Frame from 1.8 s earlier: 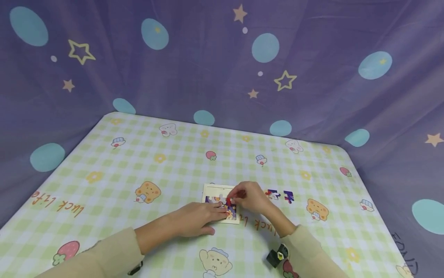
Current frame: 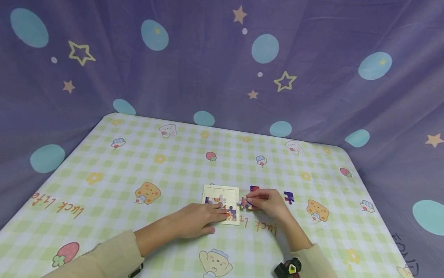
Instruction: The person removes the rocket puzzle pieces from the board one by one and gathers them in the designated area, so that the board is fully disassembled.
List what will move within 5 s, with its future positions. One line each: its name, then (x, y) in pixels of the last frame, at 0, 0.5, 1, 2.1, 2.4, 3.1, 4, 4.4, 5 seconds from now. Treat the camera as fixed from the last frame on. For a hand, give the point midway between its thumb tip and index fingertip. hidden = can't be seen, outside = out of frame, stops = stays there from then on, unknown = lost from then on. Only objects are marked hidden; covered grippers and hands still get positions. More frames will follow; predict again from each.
red and purple puzzle piece: (245, 204) (264, 207) (288, 211) (291, 212) stops
right hand: (242, 198) (262, 200) (286, 205) (285, 201) (273, 197) (239, 198) (218, 201) stops

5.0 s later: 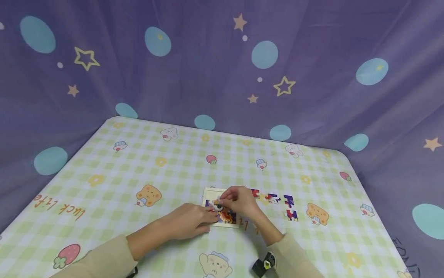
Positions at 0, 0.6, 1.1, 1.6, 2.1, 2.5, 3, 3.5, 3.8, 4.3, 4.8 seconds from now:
white and orange puzzle piece with dark spot: (219, 205) (218, 206) (222, 206) (235, 206) (262, 208) (273, 210) stops
right hand: (215, 201) (215, 202) (220, 203) (234, 202) (260, 206) (272, 207) (271, 209) (270, 207) (264, 204) (236, 203) (212, 205)

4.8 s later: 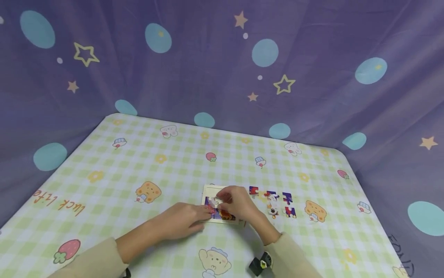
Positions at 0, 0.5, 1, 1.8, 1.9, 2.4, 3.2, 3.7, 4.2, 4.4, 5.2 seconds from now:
purple and white puzzle piece: (210, 202) (210, 201) (210, 200) (222, 197) (226, 198) (248, 201) (254, 205) stops
right hand: (212, 202) (209, 201) (208, 198) (222, 195) (226, 196) (247, 198) (251, 202) (252, 202) (246, 202) (237, 205) (225, 210)

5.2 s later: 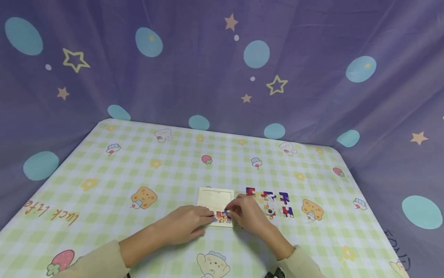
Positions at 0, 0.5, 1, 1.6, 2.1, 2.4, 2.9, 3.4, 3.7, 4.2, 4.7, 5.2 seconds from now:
purple puzzle piece with orange flame: (227, 218) (227, 218) (226, 217) (221, 216) (230, 218) (244, 218) (274, 222) (290, 227) stops
right hand: (222, 212) (222, 210) (220, 209) (217, 210) (227, 211) (241, 210) (269, 215) (285, 220) (285, 220) (286, 220) (286, 220) (279, 214)

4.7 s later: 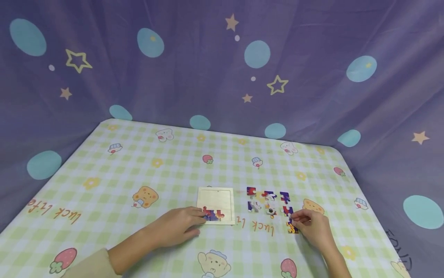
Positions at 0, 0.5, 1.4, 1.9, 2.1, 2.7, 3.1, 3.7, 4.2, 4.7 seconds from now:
purple and orange-red puzzle piece: (216, 215) (216, 215) (215, 216) (214, 215) (215, 215) (215, 214) (214, 215) (221, 212) (244, 212) (263, 212)
right hand: (287, 220) (280, 214) (216, 215) (214, 215) (214, 215) (215, 215) (211, 215) (220, 211) (243, 210) (262, 210)

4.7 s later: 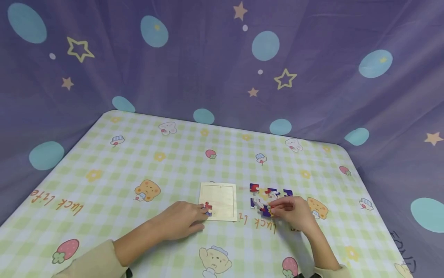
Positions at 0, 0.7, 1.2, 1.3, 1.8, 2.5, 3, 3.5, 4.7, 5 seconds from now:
purple and orange-red puzzle piece: (266, 211) (275, 222) (276, 224) stops
left hand: (202, 223) (203, 222) (203, 222) (202, 223) (203, 217) (202, 204) stops
right hand: (265, 208) (274, 219) (274, 220) (273, 220) (264, 215) (223, 213) (212, 212) (204, 211) (204, 205) (204, 205)

